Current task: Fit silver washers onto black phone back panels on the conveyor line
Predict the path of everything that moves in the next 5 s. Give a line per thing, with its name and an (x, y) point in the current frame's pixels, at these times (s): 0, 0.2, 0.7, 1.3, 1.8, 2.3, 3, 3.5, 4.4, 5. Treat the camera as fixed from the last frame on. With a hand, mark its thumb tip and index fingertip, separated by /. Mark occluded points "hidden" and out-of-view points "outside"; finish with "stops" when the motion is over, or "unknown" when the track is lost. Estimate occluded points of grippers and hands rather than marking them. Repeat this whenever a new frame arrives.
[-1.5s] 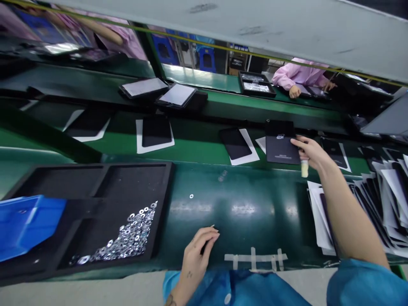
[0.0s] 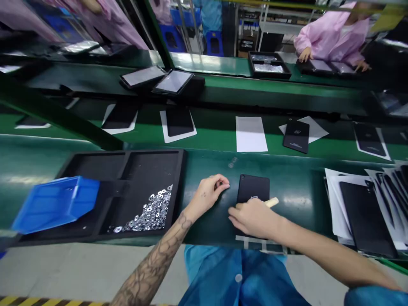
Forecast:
black tool with cream tip: (268, 205) (282, 191) (284, 178) (282, 179) (283, 179) (246, 170) (243, 169) (241, 169) (242, 170) (302, 250)
left hand: (228, 184)/(228, 185) (240, 179)/(239, 180) (243, 177)/(242, 177) (242, 179)/(240, 170) (244, 177)/(249, 171) (206, 171)/(204, 171) (204, 182)/(204, 183) (208, 184)/(210, 187) (239, 206)/(240, 206) (249, 229)/(249, 230)
right hand: (233, 215)/(237, 218) (271, 168)/(266, 175) (293, 158)/(290, 162) (291, 159)/(289, 163) (292, 158)/(292, 166) (245, 158)/(244, 161) (245, 165)/(248, 169) (243, 166)/(248, 172) (243, 166)/(246, 174) (285, 212)/(282, 206)

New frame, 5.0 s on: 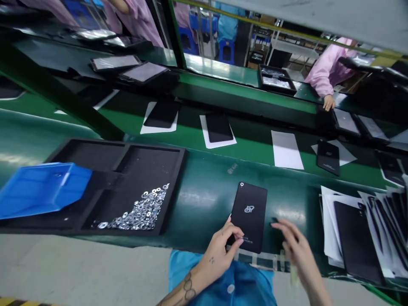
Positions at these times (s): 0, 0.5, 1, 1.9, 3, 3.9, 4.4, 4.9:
black back panel with logo: (248, 216) (267, 184) (305, 153) stops
black back panel with logo: (219, 128) (219, 128) (219, 128) (254, 175) (243, 215) stops
black tool with cream tip: (293, 267) (289, 228) (283, 166) (293, 193) (297, 217) (300, 210) (300, 211) (273, 198)
silver washer: (242, 184) (262, 156) hidden hidden (305, 140) (305, 140) (305, 140) hidden
left hand: (242, 239)/(242, 240) (229, 222)/(228, 224) (211, 221)/(216, 221) (212, 220)/(216, 219) (236, 184)/(232, 181) (234, 183)/(234, 184) (233, 184)/(234, 178) (238, 184)/(237, 176)
right hand: (281, 225)/(277, 219) (281, 199)/(279, 188) (266, 145)/(267, 143) (258, 189)/(256, 194) (291, 205)/(284, 220) (312, 210)/(297, 219) (312, 208)/(297, 219) (285, 194)/(274, 204)

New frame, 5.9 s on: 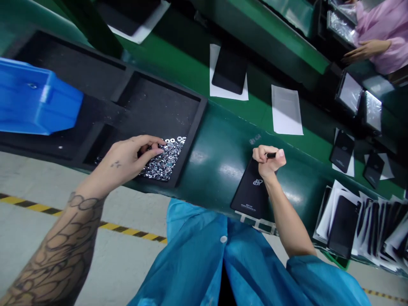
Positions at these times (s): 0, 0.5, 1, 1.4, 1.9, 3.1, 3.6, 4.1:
black back panel with logo: (254, 189) (254, 189) (257, 191) (264, 182) (301, 124) (319, 132) stops
black back panel with logo: (229, 71) (229, 71) (229, 71) (229, 71) (229, 71) (285, 140) (250, 179) (250, 179)
black tool with cream tip: (268, 156) (286, 160) (294, 244) (289, 215) hidden (333, 170) (298, 177) (293, 185)
silver washer: hidden (260, 166) (261, 162) (268, 152) hidden hidden hidden (360, 126)
left hand: (166, 148)/(163, 144) (144, 139)/(143, 134) (245, 202)/(257, 201) (249, 185)/(256, 186) (226, 179)/(233, 183) (228, 177)/(231, 179) (234, 153)/(232, 154) (231, 153)/(229, 146)
right hand: (284, 147)/(269, 162) (318, 148)/(289, 163) (299, 219)/(278, 212) (291, 193)/(269, 192) (314, 120)/(306, 130) (288, 164)/(280, 156) (319, 160)/(298, 177) (305, 183)/(289, 192)

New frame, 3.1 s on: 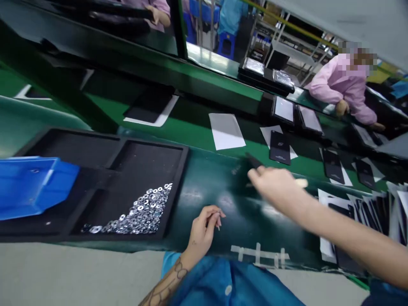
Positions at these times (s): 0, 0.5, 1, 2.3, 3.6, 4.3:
black back panel with logo: (256, 166) (238, 209) stops
black tool with cream tip: (297, 183) (276, 196) (275, 205) (254, 206) stops
left hand: (215, 213)/(219, 214) (218, 187)/(217, 189) (217, 187)/(213, 182) (220, 188)/(216, 187) (218, 188)/(214, 187) (217, 188)/(217, 181)
right hand: (263, 186)/(255, 181) (286, 177)/(277, 195) (282, 200)/(276, 212) (237, 205)/(241, 207) stops

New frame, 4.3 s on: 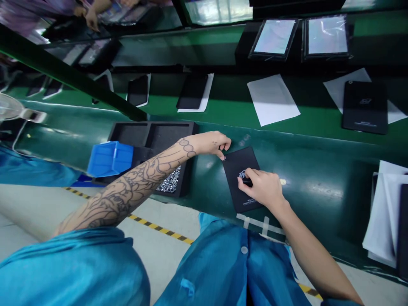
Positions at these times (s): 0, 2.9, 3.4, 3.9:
right hand: (241, 177)/(250, 181) (202, 155)/(215, 165) (204, 152)/(217, 165) (202, 147)/(215, 160)

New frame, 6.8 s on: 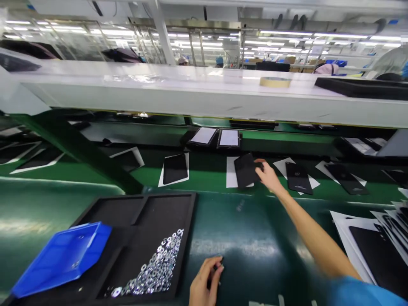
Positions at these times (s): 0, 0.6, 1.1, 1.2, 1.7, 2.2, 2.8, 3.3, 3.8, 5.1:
black back panel with logo: (246, 170) (258, 250) (257, 250) (257, 250) (257, 250) (257, 250) (257, 250) (257, 250) (257, 250) (266, 246)
black tool with cream tip: hidden (269, 227) (271, 230) (271, 228) (271, 230) (255, 206) (238, 212) (239, 214) (240, 214) (291, 258)
silver washer: hidden (237, 222) hidden hidden hidden (240, 222) hidden hidden hidden (247, 214)
right hand: (258, 172)/(255, 170) (253, 230)/(245, 220) (252, 224)/(253, 213) (252, 224)/(253, 213) (253, 224)/(253, 213) (248, 197)/(257, 211) (239, 203)/(245, 215) (239, 205)/(245, 218) (240, 207)/(245, 219) (277, 253)/(275, 245)

